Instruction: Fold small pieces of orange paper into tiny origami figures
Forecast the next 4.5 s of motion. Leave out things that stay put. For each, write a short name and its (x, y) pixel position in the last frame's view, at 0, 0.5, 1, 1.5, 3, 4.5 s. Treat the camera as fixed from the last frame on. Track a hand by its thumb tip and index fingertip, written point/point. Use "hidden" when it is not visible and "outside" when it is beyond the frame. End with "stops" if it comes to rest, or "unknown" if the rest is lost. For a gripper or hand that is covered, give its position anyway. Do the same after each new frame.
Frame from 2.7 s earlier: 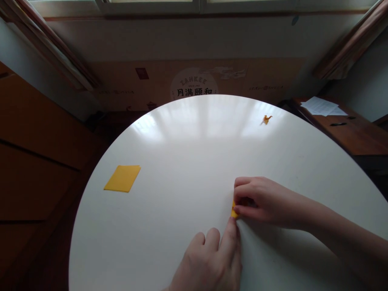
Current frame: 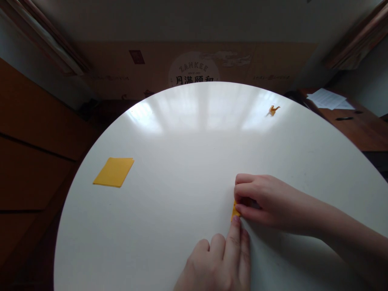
small folded orange paper: (235, 210) (236, 210) (236, 211) (236, 209) (239, 202) (236, 206)
left hand: (232, 253)/(244, 232) (232, 253)/(243, 233) (238, 258)/(247, 247) (245, 256)/(250, 245) (247, 266)/(246, 249) (228, 216)/(233, 220)
right hand: (243, 207)/(247, 213) (243, 207)/(249, 214) (243, 207)/(248, 214) (242, 206)/(247, 214) (248, 208)/(239, 213) (246, 212)/(240, 217)

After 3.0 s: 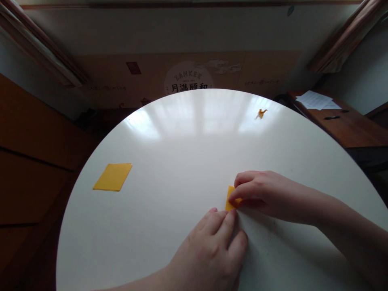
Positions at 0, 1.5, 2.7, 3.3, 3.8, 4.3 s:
small folded orange paper: (232, 199) (229, 201) (228, 175) (236, 182) (230, 210) (232, 211)
left hand: (241, 257)/(240, 241) (221, 211)/(226, 215) (210, 185)/(213, 190) (221, 192)/(227, 181) (229, 201)/(230, 206) (224, 203)/(228, 211)
right hand: (240, 203)/(232, 208) (238, 207)/(233, 212) (238, 195)/(226, 187) (243, 183)/(238, 191) (240, 206)/(238, 215) (235, 209)/(234, 211)

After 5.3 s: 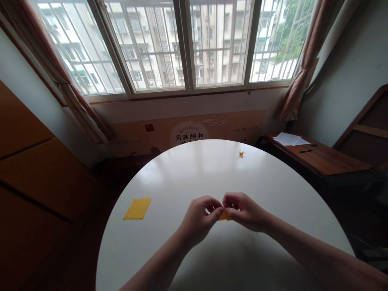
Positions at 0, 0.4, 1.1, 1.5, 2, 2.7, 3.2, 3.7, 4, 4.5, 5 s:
small folded orange paper: (224, 215) (224, 216) (214, 204) (215, 206) (218, 211) (220, 217) (221, 215) (222, 210) (224, 201) (218, 211) (221, 217)
left hand: (222, 209)/(224, 214) (223, 210)/(224, 214) (212, 197)/(210, 201) (217, 199)/(214, 203) (220, 205)/(219, 208) (221, 209)/(219, 212) (219, 214)/(220, 217) (214, 214)/(214, 215) (212, 201)/(213, 204) (219, 202)/(216, 208) (223, 208)/(219, 216)
right hand: (227, 213)/(226, 215) (225, 214)/(227, 217) (235, 209)/(235, 212) (222, 198)/(222, 205) (220, 207)/(223, 212) (219, 209)/(221, 211) (218, 214)/(220, 215) (224, 201)/(224, 204) (228, 189)/(228, 194) (223, 207)/(226, 208) (221, 212)/(224, 213)

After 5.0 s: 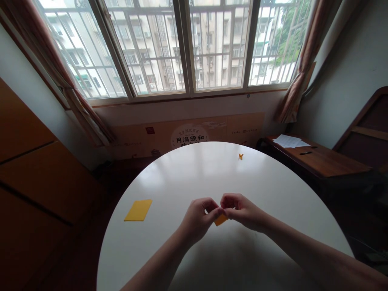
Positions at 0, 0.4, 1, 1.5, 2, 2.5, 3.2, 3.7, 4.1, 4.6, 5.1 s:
small folded orange paper: (221, 218) (222, 219) (217, 209) (228, 213) (221, 204) (217, 204) (220, 220) (224, 226) (225, 222) (225, 223) (224, 229)
left hand: (222, 209)/(219, 217) (223, 210)/(219, 218) (216, 201)/(213, 209) (220, 208)/(220, 213) (211, 195)/(209, 184) (218, 200)/(217, 205) (218, 212)/(222, 207) (215, 223)/(222, 225) (212, 226)/(220, 232) (215, 225)/(222, 228) (218, 227)/(224, 231)
right hand: (221, 214)/(223, 214) (230, 219)/(228, 218) (233, 210)/(235, 209) (221, 205)/(214, 216) (222, 199)/(223, 199) (221, 200)/(224, 203) (225, 225)/(224, 225) (231, 227)/(227, 232) (233, 218)/(232, 219) (232, 213)/(229, 216) (232, 229)/(227, 228)

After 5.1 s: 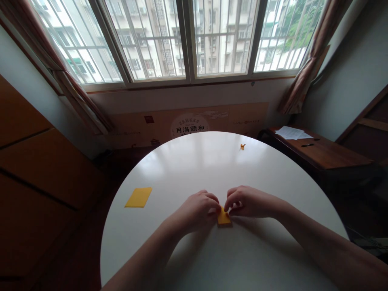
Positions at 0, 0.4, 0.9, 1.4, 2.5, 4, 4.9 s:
left hand: (217, 214)/(223, 218) (219, 220)/(225, 220) (218, 218)/(223, 217) (217, 220)/(220, 212) (227, 263)/(220, 266) (242, 246)/(239, 247) (242, 247)/(241, 242)
right hand: (231, 216)/(226, 215) (231, 226)/(223, 221) (223, 221)/(222, 221) (229, 220)/(220, 221) (231, 221)/(229, 223) (229, 216)/(235, 220) (229, 215)/(236, 220)

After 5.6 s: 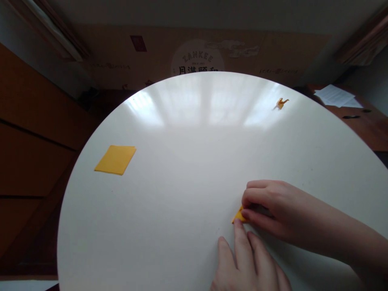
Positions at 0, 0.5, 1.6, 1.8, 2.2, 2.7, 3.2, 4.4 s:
left hand: (266, 263)/(260, 254) (269, 260)/(261, 255) (264, 261)/(259, 248) (263, 264)/(259, 249) (261, 261)/(259, 251) (268, 259)/(262, 253) (258, 252)/(261, 244) (254, 250)/(253, 245)
right hand: (246, 211)/(253, 222) (248, 210)/(254, 222) (250, 211)/(254, 223) (248, 210)/(254, 223) (249, 211)/(254, 223) (249, 211)/(258, 223) (248, 210)/(254, 223) (258, 217)/(264, 221)

